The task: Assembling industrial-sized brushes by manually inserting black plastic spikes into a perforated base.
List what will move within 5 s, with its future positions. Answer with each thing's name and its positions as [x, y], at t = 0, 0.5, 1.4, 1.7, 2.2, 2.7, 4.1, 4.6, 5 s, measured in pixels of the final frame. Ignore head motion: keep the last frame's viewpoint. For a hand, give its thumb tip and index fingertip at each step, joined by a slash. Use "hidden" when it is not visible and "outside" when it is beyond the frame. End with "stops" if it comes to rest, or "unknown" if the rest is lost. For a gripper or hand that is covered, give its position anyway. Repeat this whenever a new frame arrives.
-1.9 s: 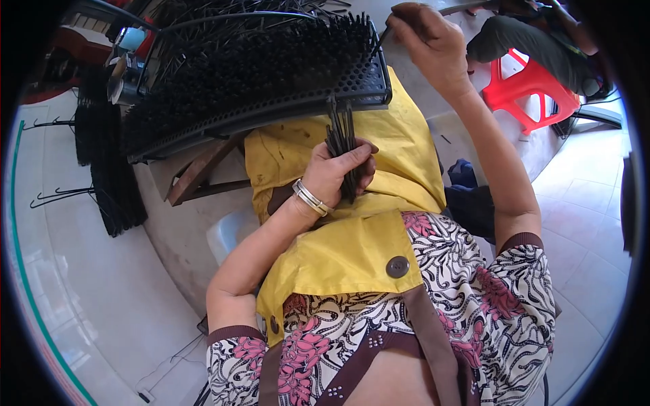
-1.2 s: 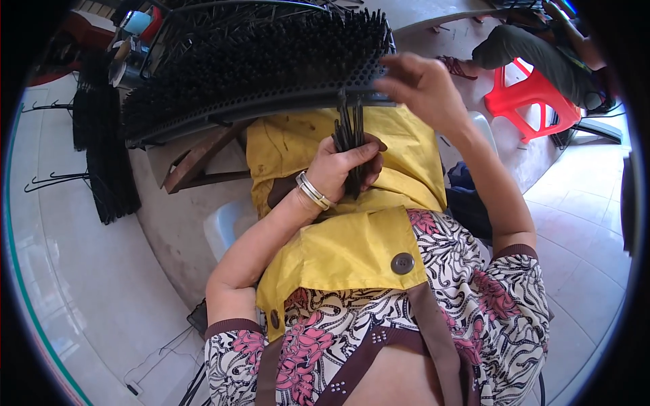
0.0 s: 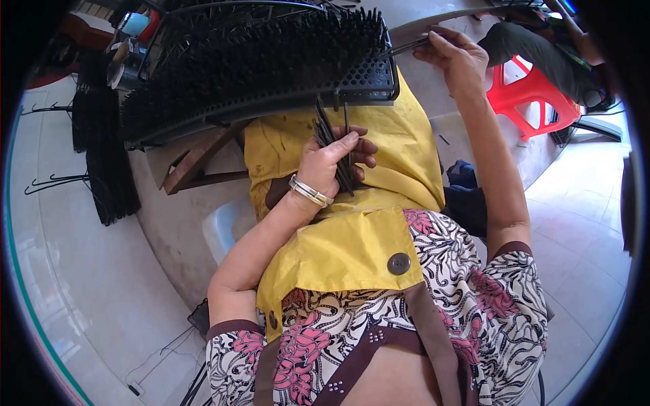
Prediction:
bundle of black plastic spikes: [333, 140] [333, 140] hidden hidden [336, 145] [337, 143] [341, 148] [352, 154] [340, 150]
black plastic spike: hidden hidden hidden hidden hidden hidden [366, 130] [387, 93] [403, 66]
right hand: [432, 36]/[428, 31] [422, 35]/[419, 21] [367, 38]/[367, 30] [369, 43]/[375, 43] [371, 43]/[387, 50] [383, 97]/[381, 93] [375, 111]/[373, 107] [363, 124]/[359, 120] [420, 53]/[411, 50]

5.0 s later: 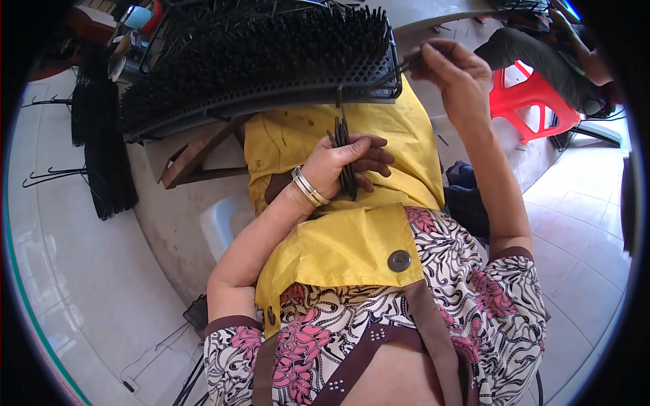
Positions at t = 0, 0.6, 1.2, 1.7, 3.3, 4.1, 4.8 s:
bundle of black plastic spikes: [342, 145] [342, 144] [344, 146] [339, 147] [337, 145] [344, 150] [351, 156]
right hand: [426, 51]/[417, 47] [379, 35]/[379, 30] [366, 59]/[367, 52] [382, 106]/[380, 108] [389, 39]/[404, 37] [376, 39]/[388, 36] [360, 138]/[358, 131]

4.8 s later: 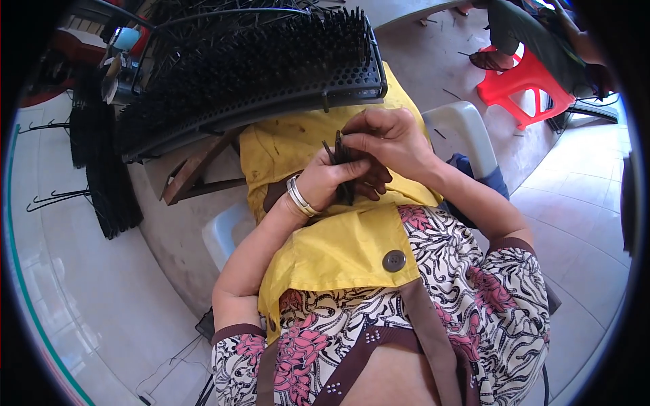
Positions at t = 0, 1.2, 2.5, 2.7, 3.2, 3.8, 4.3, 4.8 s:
bundle of black plastic spikes: [341, 159] [330, 151] stops
black plastic spike: hidden hidden [348, 138] [354, 142] [376, 59] hidden hidden hidden
left hand: [368, 161]/[379, 166] [344, 148]/[350, 142] [348, 155]/[356, 151] [345, 155]/[354, 151] [338, 148]/[347, 140] stops
right hand: [349, 140]/[347, 134] [426, 38]/[429, 31] [349, 127]/[346, 121] [355, 119]/[352, 114] [387, 42]/[383, 33] [345, 50]/[347, 41] [337, 51]/[341, 40] [331, 54]/[334, 44]

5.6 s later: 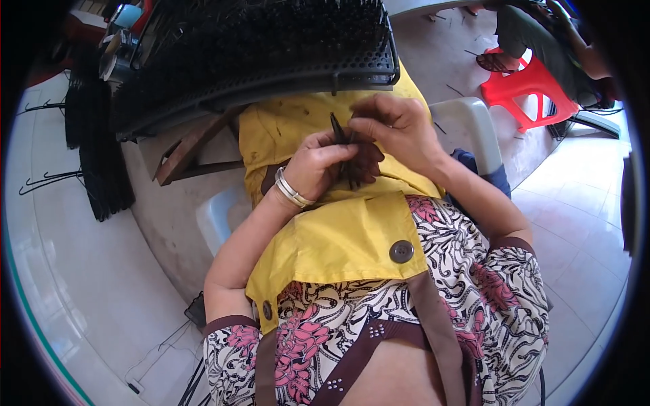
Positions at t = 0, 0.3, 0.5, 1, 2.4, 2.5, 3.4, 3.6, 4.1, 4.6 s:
bundle of black plastic spikes: [344, 144] [316, 133] [327, 137] [334, 139] [413, 42] hidden hidden hidden hidden hidden
black plastic spike: hidden [373, 102] [409, 43] hidden hidden hidden hidden hidden hidden hidden
left hand: [352, 145]/[369, 139] [327, 124]/[341, 115] [335, 131]/[347, 122] [337, 131]/[354, 123] unknown
right hand: [359, 121]/[358, 107] [398, 72]/[396, 67] [428, 29]/[431, 23] [383, 35]/[390, 27] [441, 28]/[440, 17] unknown

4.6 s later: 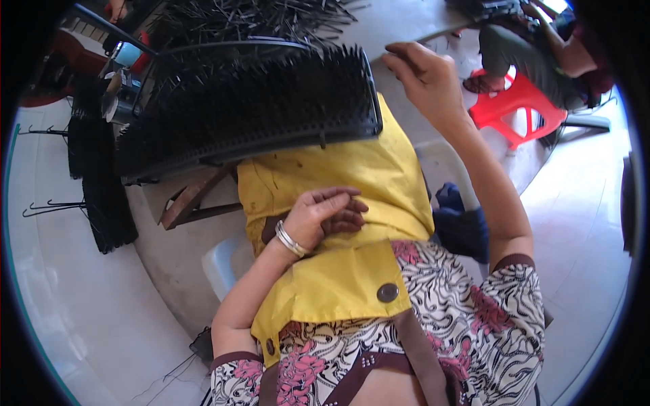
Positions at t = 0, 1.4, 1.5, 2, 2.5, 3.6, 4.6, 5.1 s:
small bunch of black plastic spikes: hidden [358, 23] [366, 19] [330, 116] [323, 184] [319, 179] [329, 187] [332, 188]
left hand: [345, 196]/[357, 193] [342, 189]/[355, 188] [345, 189]/[358, 186] [344, 137]/[359, 118] [337, 198]/[343, 194] [323, 180]/[343, 182] [336, 187]/[347, 178] [336, 192]/[351, 182]
right hand: [387, 60]/[389, 51] [362, 28]/[364, 34] [370, 25]/[371, 30] [364, 143]/[358, 134] [344, 164]/[342, 157] [334, 101]/[340, 88] [354, 95]/[353, 85] [345, 137]/[347, 122]

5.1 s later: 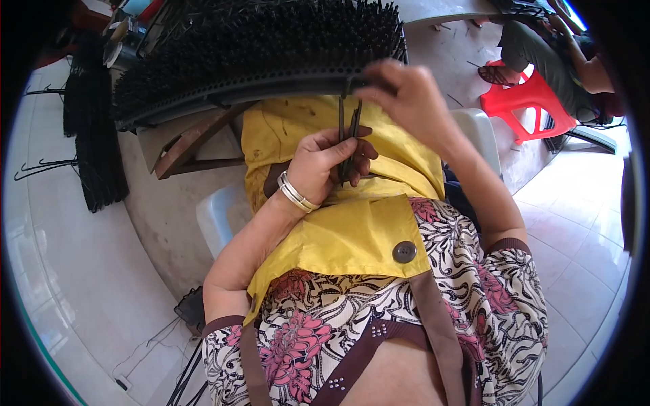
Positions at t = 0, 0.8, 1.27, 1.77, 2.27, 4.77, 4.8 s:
small bunch of black plastic spikes: [347, 137] [342, 144] [343, 144] [348, 140] [344, 140] [414, 69] [421, 63]
black plastic spike: hidden hidden hidden [367, 130] [413, 51] hidden hidden
left hand: [352, 141]/[367, 134] [352, 138]/[362, 135] [351, 138]/[364, 135] [358, 147]/[375, 141] [355, 142]/[371, 137] [366, 150]/[371, 131] [366, 151]/[371, 132]
right hand: [367, 85]/[370, 71] [417, 40]/[421, 29] [388, 59]/[382, 45] [374, 115]/[373, 110] [433, 42]/[438, 34] [427, 57]/[434, 46] [432, 53]/[440, 42]

